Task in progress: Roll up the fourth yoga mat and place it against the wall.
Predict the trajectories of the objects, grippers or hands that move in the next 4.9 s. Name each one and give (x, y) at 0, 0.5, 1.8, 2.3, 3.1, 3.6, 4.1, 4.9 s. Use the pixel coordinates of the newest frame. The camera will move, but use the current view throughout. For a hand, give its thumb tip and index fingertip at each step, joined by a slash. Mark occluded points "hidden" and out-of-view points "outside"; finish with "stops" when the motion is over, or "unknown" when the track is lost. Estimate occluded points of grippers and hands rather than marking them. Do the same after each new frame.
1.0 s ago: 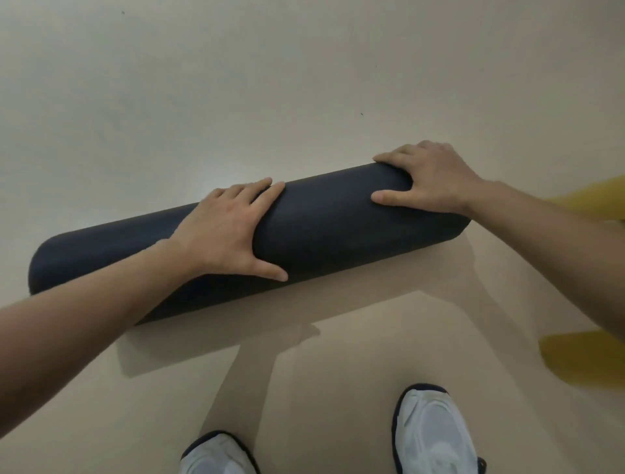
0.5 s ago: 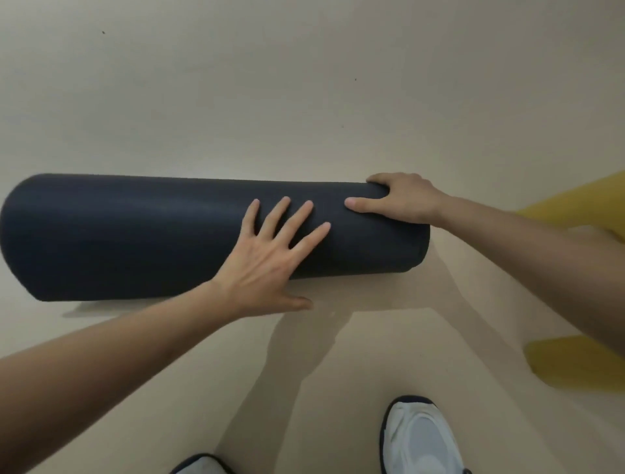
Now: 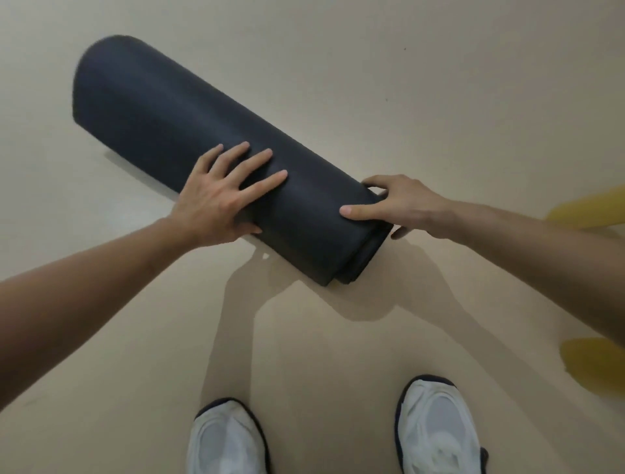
rolled dark yoga mat: (227, 158) (219, 179) (87, 29) hidden hidden hidden hidden hidden
left hand: (259, 228)/(280, 168) (314, 250)/(244, 221) (173, 232)/(62, 118) unknown
right hand: (342, 208)/(357, 186) (341, 232)/(349, 193) (274, 110)/(304, 138) unknown

